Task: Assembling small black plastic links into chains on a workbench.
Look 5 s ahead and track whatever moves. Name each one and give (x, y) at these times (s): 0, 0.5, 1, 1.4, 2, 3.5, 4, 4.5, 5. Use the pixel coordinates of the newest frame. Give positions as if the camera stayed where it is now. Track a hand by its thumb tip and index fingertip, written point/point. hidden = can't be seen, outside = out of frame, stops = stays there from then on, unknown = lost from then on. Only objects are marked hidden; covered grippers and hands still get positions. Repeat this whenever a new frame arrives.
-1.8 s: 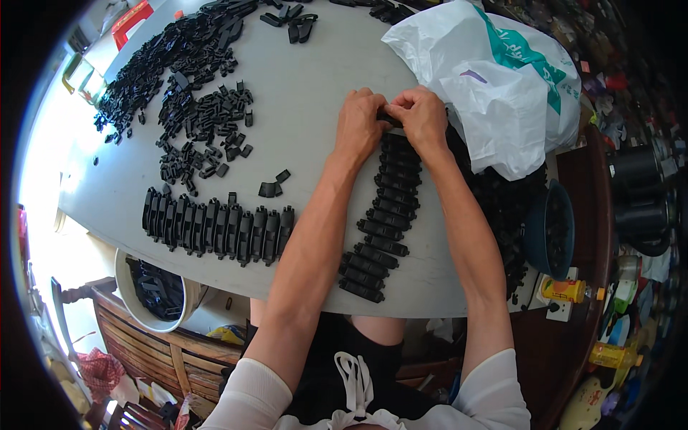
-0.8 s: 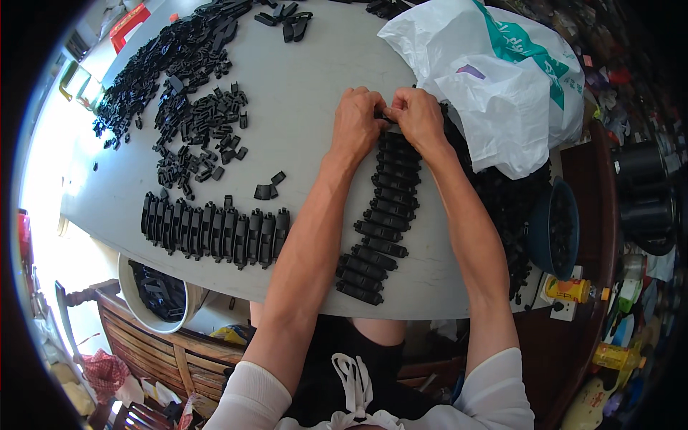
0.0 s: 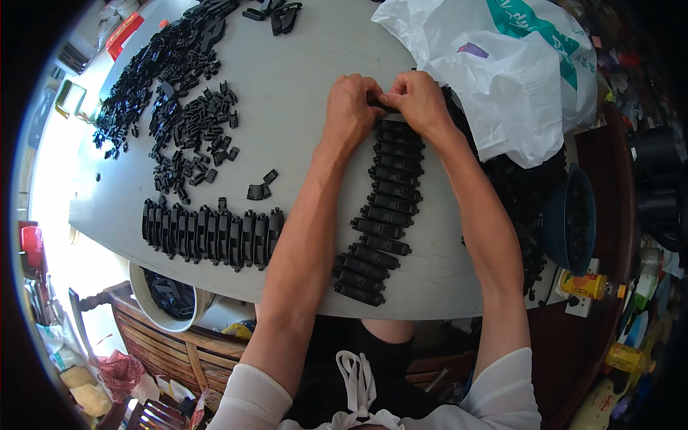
row of black plastic links: (389, 211) (389, 211) (389, 211) (389, 211) (389, 211) (389, 201) (390, 193) (391, 186) (381, 195)
black plastic link: (385, 104) (390, 105) (388, 106) (389, 108) (401, 111) (401, 111) (412, 96) (418, 94) (422, 120)
left hand: (379, 111)/(374, 95) (380, 111)/(376, 94) (380, 113)/(376, 94) (380, 115)/(377, 95) (359, 101)/(374, 80) (371, 287)/(371, 253) (386, 283)/(398, 253) (381, 279)/(393, 247) (373, 271)/(380, 238)
right hand: (380, 98)/(398, 100) (378, 94)/(395, 102) (379, 96)/(397, 101) (383, 100)/(401, 100) (392, 89)/(399, 85) (399, 244)/(412, 232) (428, 113)/(434, 107) (431, 100)/(437, 93) (437, 130)/(440, 125)

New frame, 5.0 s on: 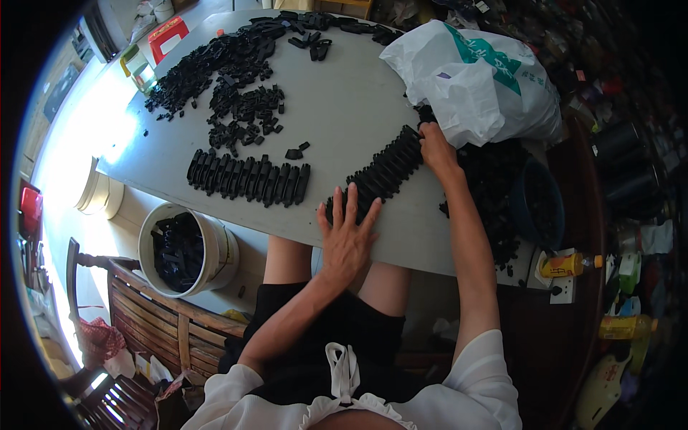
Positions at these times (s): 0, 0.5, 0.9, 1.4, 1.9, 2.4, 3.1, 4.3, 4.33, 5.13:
long gray rod: hidden hidden hidden hidden hidden (409, 398) (430, 382) (464, 257) (468, 258) (460, 259)
row of black plastic links: (380, 176) (373, 180) (363, 181) (354, 185) (347, 191) (362, 185) (330, 190) stops
black plastic link: (413, 134) (434, 166) (431, 174) (426, 188) (406, 205) (402, 199) (406, 205) (424, 222) (424, 221) (440, 231)
left hand: (371, 233)/(378, 199) (339, 220)/(364, 195) (326, 214)/(342, 179) (311, 205)/(328, 178) (291, 209)/(301, 172) (346, 199)/(366, 183) (397, 222)/(411, 206) (407, 237)/(412, 230) (407, 238)/(412, 230) (401, 223)/(409, 206)
right hand: (423, 138)/(425, 134) (439, 169)/(443, 164) (436, 181)/(440, 175) (426, 197)/(434, 190) (401, 220)/(413, 214) (438, 368)/(442, 367) (419, 388)/(418, 385) (463, 264)/(466, 266) (462, 263)/(464, 266) (458, 262)/(461, 269)

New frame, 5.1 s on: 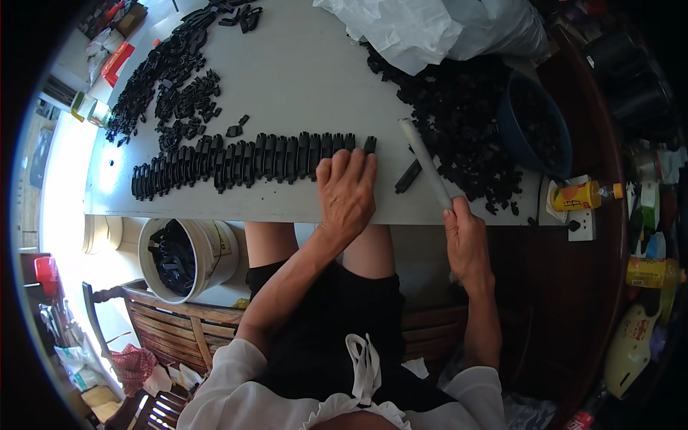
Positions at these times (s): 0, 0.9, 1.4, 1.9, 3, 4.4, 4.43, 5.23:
long gray rod: (447, 204) (450, 186) (430, 204) (427, 205) (432, 201) (437, 200) (438, 201) (434, 224)
black plastic link: (369, 149) (380, 156) (400, 171) stops
black plastic link: (349, 146) (349, 146) (357, 151) (356, 152) (365, 150) (365, 151) stops
black plastic link: (338, 146) (338, 146) (345, 149) (342, 150) (354, 146) stops
left hand: (366, 175)/(370, 153) (378, 185)/(383, 163) (358, 186)/(366, 163) (352, 184)/(359, 164) (358, 182)/(367, 165) (357, 183)/(365, 165) (357, 183)/(366, 165) (363, 183)/(363, 171)
right hand: (444, 209)/(450, 215) (446, 185)/(452, 197) (422, 195)/(430, 205) (416, 194)/(426, 203) (422, 189)/(432, 198) (434, 196)/(438, 206) (434, 195)/(439, 206) (429, 219)/(435, 226)

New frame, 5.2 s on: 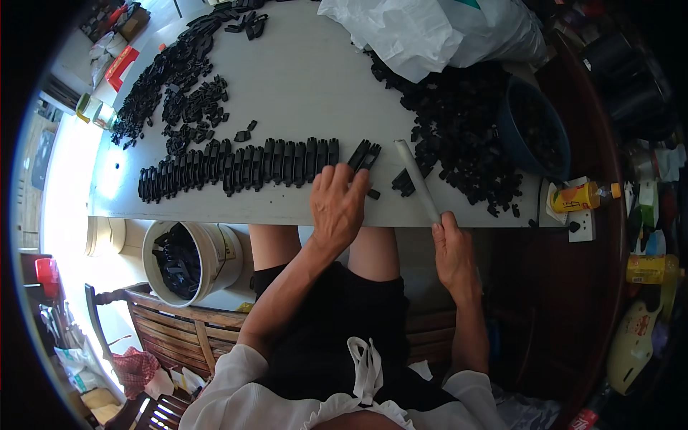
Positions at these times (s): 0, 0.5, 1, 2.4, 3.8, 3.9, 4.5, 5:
long gray rod: (437, 226) (440, 227) (379, 310) (357, 317) stops
black plastic link: (414, 183) (414, 183) (414, 183) (410, 174) (401, 186) (388, 213) (154, 254) hidden
black plastic link: (404, 177) (404, 177) (404, 177) (400, 177) (391, 182) (379, 199) (155, 254) hidden
black plastic link: (368, 159) (366, 161) (365, 162) (377, 166) (380, 202) (370, 197) (154, 254) hidden
black plastic link: (358, 156) (354, 158) (357, 158) (354, 151) (379, 156) stops
left hand: (368, 187)/(369, 175) (359, 197)/(369, 183) (350, 147)/(358, 144) (340, 135)/(341, 132) (380, 188)/(378, 161) (382, 200)/(378, 170) (165, 248)/(158, 245) (180, 205)/(176, 190)
right hand: (433, 222)/(439, 228) (437, 236)/(440, 242) (372, 310)/(379, 310) (394, 180)/(412, 166) (389, 203)/(411, 181) (370, 214)/(389, 190) (440, 152)/(441, 143) (440, 164)/(439, 153)

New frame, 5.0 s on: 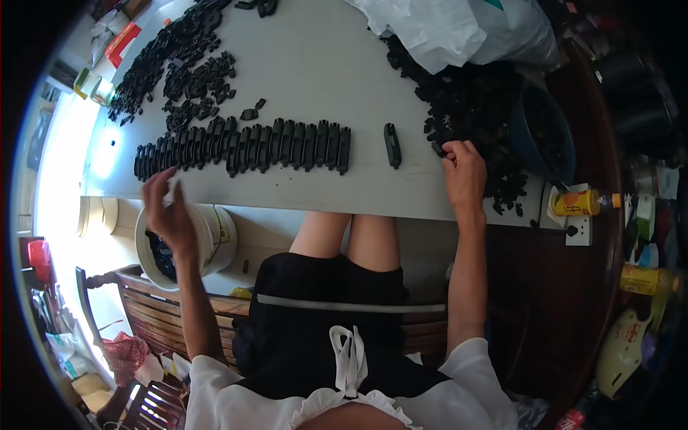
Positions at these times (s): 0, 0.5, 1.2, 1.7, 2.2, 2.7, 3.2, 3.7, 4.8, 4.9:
long gray rod: (350, 307) (350, 307) (350, 307) (350, 307) (350, 307) (350, 307) (350, 307) (357, 310) (450, 214) (451, 215)
black plastic link: (392, 145) (388, 138) (386, 158) (389, 164) (390, 166) (391, 166) (406, 162) (394, 150) (393, 156) (395, 156)
left hand: (175, 186)/(172, 170) (390, 164)/(396, 145) (372, 146)/(396, 135) (386, 173)/(389, 159) (389, 172)/(391, 159) (388, 173)/(391, 160) (403, 179)/(404, 150) (371, 162)/(386, 155) (385, 169)/(383, 157) (385, 169)/(383, 157)
right hand: (447, 158)/(446, 146) (444, 156)/(446, 144) (419, 160)/(419, 151) (399, 165)/(404, 161) (397, 164)/(402, 161) (405, 162)/(416, 161) (385, 257)/(395, 254) (365, 311)/(366, 308) (451, 215)/(456, 218) (450, 216)/(456, 220)

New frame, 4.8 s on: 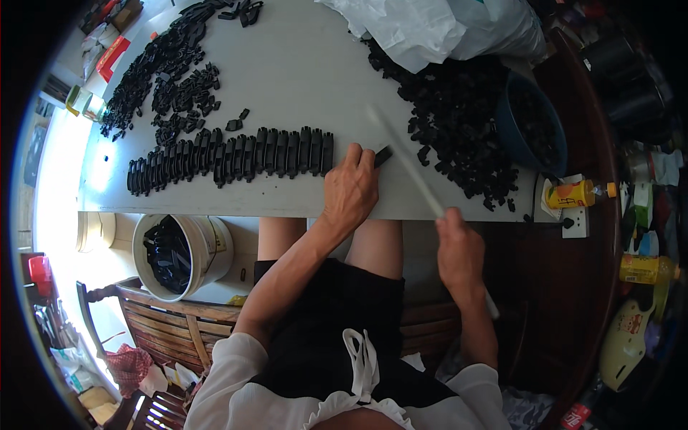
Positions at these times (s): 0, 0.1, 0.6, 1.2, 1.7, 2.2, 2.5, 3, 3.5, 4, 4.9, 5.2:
long gray rod: (440, 213) (441, 214) (427, 208) (412, 209) (415, 211) (424, 202) (403, 207) (408, 206) (398, 202) (395, 209) (392, 202) (389, 204)
black plastic link: (380, 158) (381, 158) (396, 165) stops
black plastic link: (327, 154) (327, 154) (330, 149) (339, 157) (349, 158) (379, 162) stops
black plastic link: (316, 150) (316, 150) (316, 150) (319, 145) (319, 142) (319, 142) (335, 151) (340, 152) (366, 164) stops
black plastic link: (305, 148) (305, 148) (305, 148) (305, 148) (305, 148) (305, 148) (305, 148) (305, 148) (314, 142) (325, 150) (344, 160) (344, 160)
left hand: (374, 171)/(370, 159) (373, 171)/(370, 159) (345, 168)/(332, 150) (342, 168)/(331, 151) (346, 176)/(339, 173) (360, 169)/(343, 159) (333, 164)/(324, 158) (338, 167)/(330, 160) (325, 161)/(315, 151) (316, 160)/(319, 148) (316, 169)/(313, 157) (301, 170)/(303, 153)
right hand: (441, 214)/(447, 217) (441, 215)/(447, 219) (433, 219)/(437, 219) (420, 216)/(426, 217) (424, 220)/(430, 220) (436, 217)/(436, 219) (416, 217)/(420, 218) (416, 213)/(423, 215) (410, 209)/(415, 211) (405, 209)/(412, 213) stops

